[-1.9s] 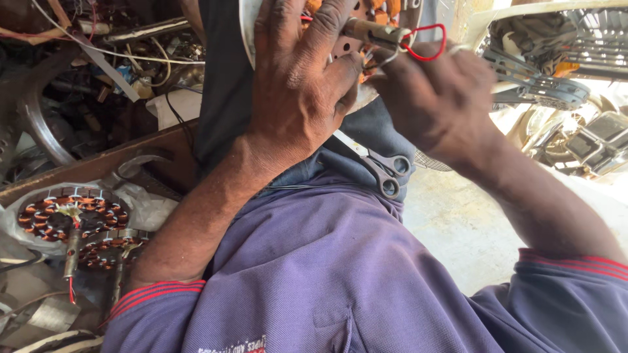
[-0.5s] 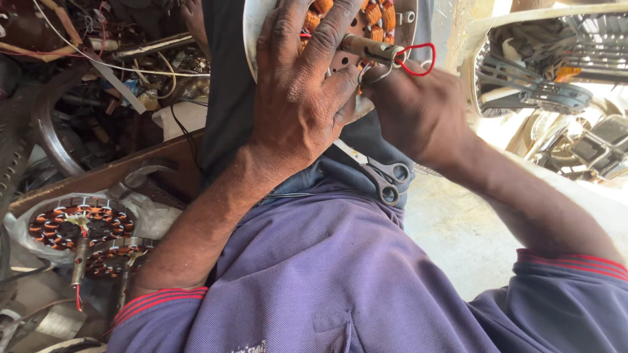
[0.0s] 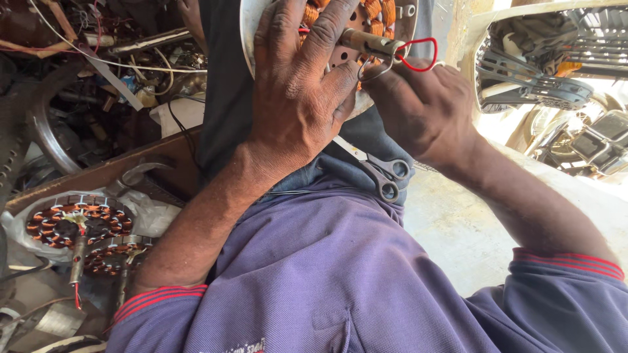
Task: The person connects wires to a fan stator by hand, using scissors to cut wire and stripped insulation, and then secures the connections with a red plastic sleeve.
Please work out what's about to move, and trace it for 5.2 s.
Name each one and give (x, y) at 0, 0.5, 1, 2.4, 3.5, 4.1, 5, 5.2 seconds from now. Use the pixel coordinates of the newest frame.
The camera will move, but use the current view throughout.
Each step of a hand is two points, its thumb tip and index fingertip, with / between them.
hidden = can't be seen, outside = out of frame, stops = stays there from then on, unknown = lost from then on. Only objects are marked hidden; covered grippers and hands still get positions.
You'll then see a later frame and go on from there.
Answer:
copper-wound fan stator in metal housing: (330, 29) (332, 30) (332, 31) (331, 35) (339, 35) (345, 31) (365, 35) (364, 36)
left hand: (342, 95)/(344, 74) (341, 94)/(347, 72) (343, 93)/(345, 73) (346, 90)/(343, 76) (352, 90)/(357, 71) (362, 93)/(363, 59) (363, 97)/(379, 71) (364, 84)/(367, 68)
right hand: (372, 86)/(370, 69) (369, 92)/(390, 64) (381, 71)/(385, 72) (368, 80)/(370, 78) (371, 84)/(369, 88) (374, 85)/(374, 78) (383, 81)/(393, 63) (383, 83)/(395, 65)

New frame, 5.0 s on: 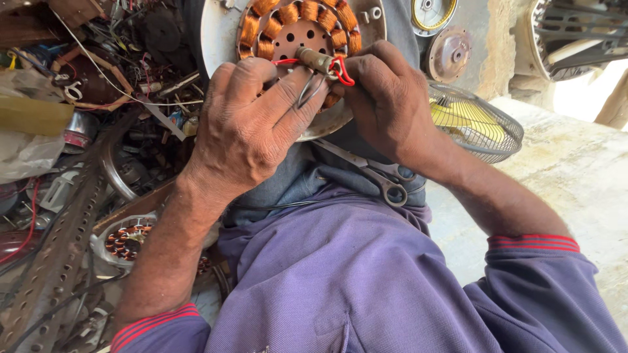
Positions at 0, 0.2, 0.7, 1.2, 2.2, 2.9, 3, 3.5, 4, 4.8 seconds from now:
left hand: (304, 113)/(316, 83) (306, 98)/(309, 82) (307, 93)/(312, 81) (310, 103)/(310, 82) (317, 95)/(311, 84) (293, 97)/(301, 86) (293, 96)/(302, 82) (305, 99)/(314, 83) (291, 93)/(304, 73) (299, 97)/(319, 82)
right hand: (341, 86)/(342, 69) (341, 88)/(344, 69) (348, 82)/(347, 70) (334, 87)/(346, 78) (333, 103)/(332, 80) (333, 100)/(316, 77) (335, 107)/(314, 81) (312, 108)/(312, 75) (322, 94)/(320, 66) (324, 92)/(324, 67)

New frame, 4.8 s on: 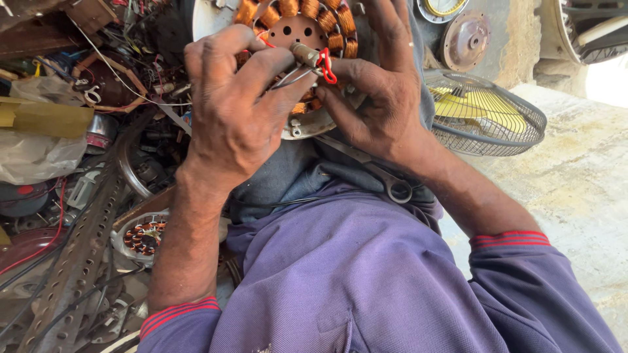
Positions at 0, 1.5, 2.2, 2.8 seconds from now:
copper-wound fan stator in metal housing: (296, 47) (280, 37) (280, 39) (283, 47)
left hand: (290, 91)/(308, 75) (289, 71)/(264, 56) (284, 93)/(266, 88) (236, 79)/(207, 52)
right hand: (318, 84)/(314, 58) (300, 78)/(289, 38) (301, 79)/(302, 53) (299, 84)/(313, 34)

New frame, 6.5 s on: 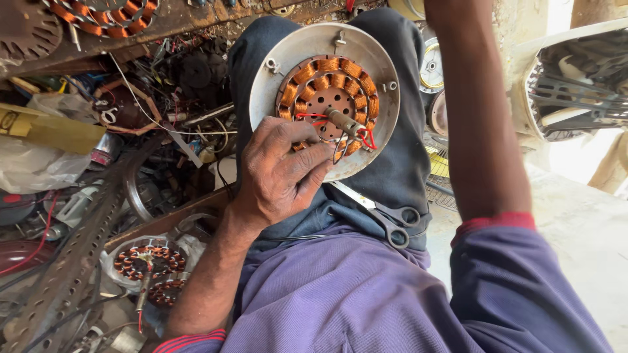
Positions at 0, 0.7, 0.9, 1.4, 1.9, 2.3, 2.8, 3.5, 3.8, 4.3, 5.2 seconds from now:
copper-wound fan stator in metal housing: (328, 108) (323, 91) (323, 91) (323, 91) (323, 91) (323, 91) (324, 99) (321, 106) (314, 105) (314, 102) (312, 100)
short whitish insulating sleeve: hidden (337, 182) (335, 185) (350, 179) (354, 184) hidden hidden hidden hidden hidden (351, 130)
left hand: (332, 159)/(333, 146) (323, 190)/(321, 172) (322, 189)/(320, 172) (339, 189)/(336, 179) (345, 187)/(337, 179) (303, 132)/(304, 118) (334, 148)/(339, 129) (338, 134)/(335, 124) stops
right hand: outside (344, 195)/(342, 178) (335, 197)/(335, 179) (347, 189)/(344, 178) (347, 194)/(350, 177) (364, 151)/(358, 140) (347, 146)/(352, 144) (381, 125)/(380, 126) (352, 130)/(357, 117) (364, 126)/(362, 111) (365, 127)/(365, 113)

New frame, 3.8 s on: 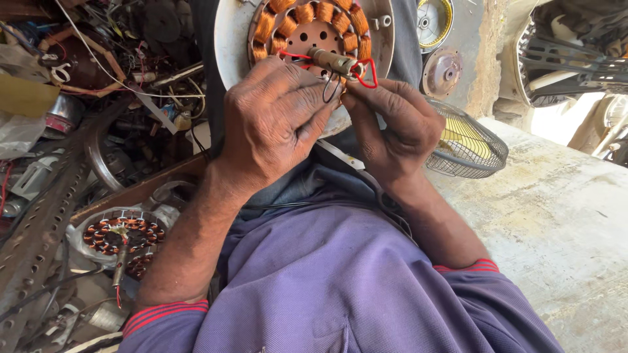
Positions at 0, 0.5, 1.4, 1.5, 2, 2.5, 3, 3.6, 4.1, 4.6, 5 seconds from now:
copper-wound fan stator in metal housing: (310, 53) (310, 47) (307, 48) (307, 48) (306, 47) (308, 52) (305, 54) (311, 57) (312, 59) (330, 62) (347, 58)
short whitish insulating sleeve: hidden hidden (347, 94) (347, 94) (344, 92) (346, 94) (337, 93) (331, 91) (332, 90) (333, 90) (327, 86)
left hand: (335, 98)/(335, 81) (333, 99)/(328, 84) (336, 102)/(333, 83) (334, 103)/(334, 86) (327, 100)/(333, 73) (299, 95)/(311, 83) (301, 93)/(309, 81) (304, 93)/(311, 78) (323, 98)/(331, 82) (314, 100)/(313, 84) (314, 106)/(313, 88)
right hand: (348, 94)/(356, 77) (362, 89)/(359, 72) (363, 91)/(364, 75) (362, 92)/(362, 76) (357, 94)/(361, 80) (360, 100)/(363, 84) (346, 103)/(350, 91) (342, 97)/(342, 84) (346, 115)/(353, 99) (363, 84)/(373, 71) (341, 85)/(352, 53)

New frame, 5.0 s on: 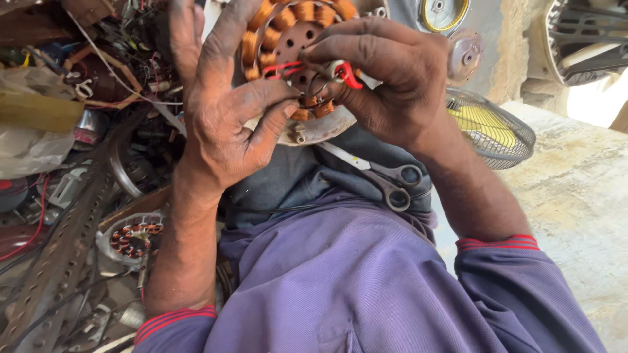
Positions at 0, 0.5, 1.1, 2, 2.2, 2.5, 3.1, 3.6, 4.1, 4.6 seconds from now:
copper-wound fan stator in metal housing: (299, 59) (295, 46) (295, 47) (296, 43) (294, 43) (291, 41) (285, 39) (283, 39) (274, 45) (271, 46)
left hand: (294, 107)/(291, 88) (293, 106)/(288, 88) (293, 110)/(288, 90) (295, 103)/(289, 82) (294, 104)/(287, 84) (304, 104)/(297, 79) (313, 86)/(313, 72) (300, 92)/(301, 78) (293, 87)/(290, 80) (292, 87)/(291, 72)
right hand: (313, 84)/(319, 50) (372, 65)/(385, 45) (342, 94)/(331, 79) (318, 109)/(312, 86) (321, 102)/(317, 76) (339, 80)/(347, 71) (343, 76)/(352, 72) (331, 84)/(331, 65) (334, 57)/(332, 52) (328, 52)/(332, 54)

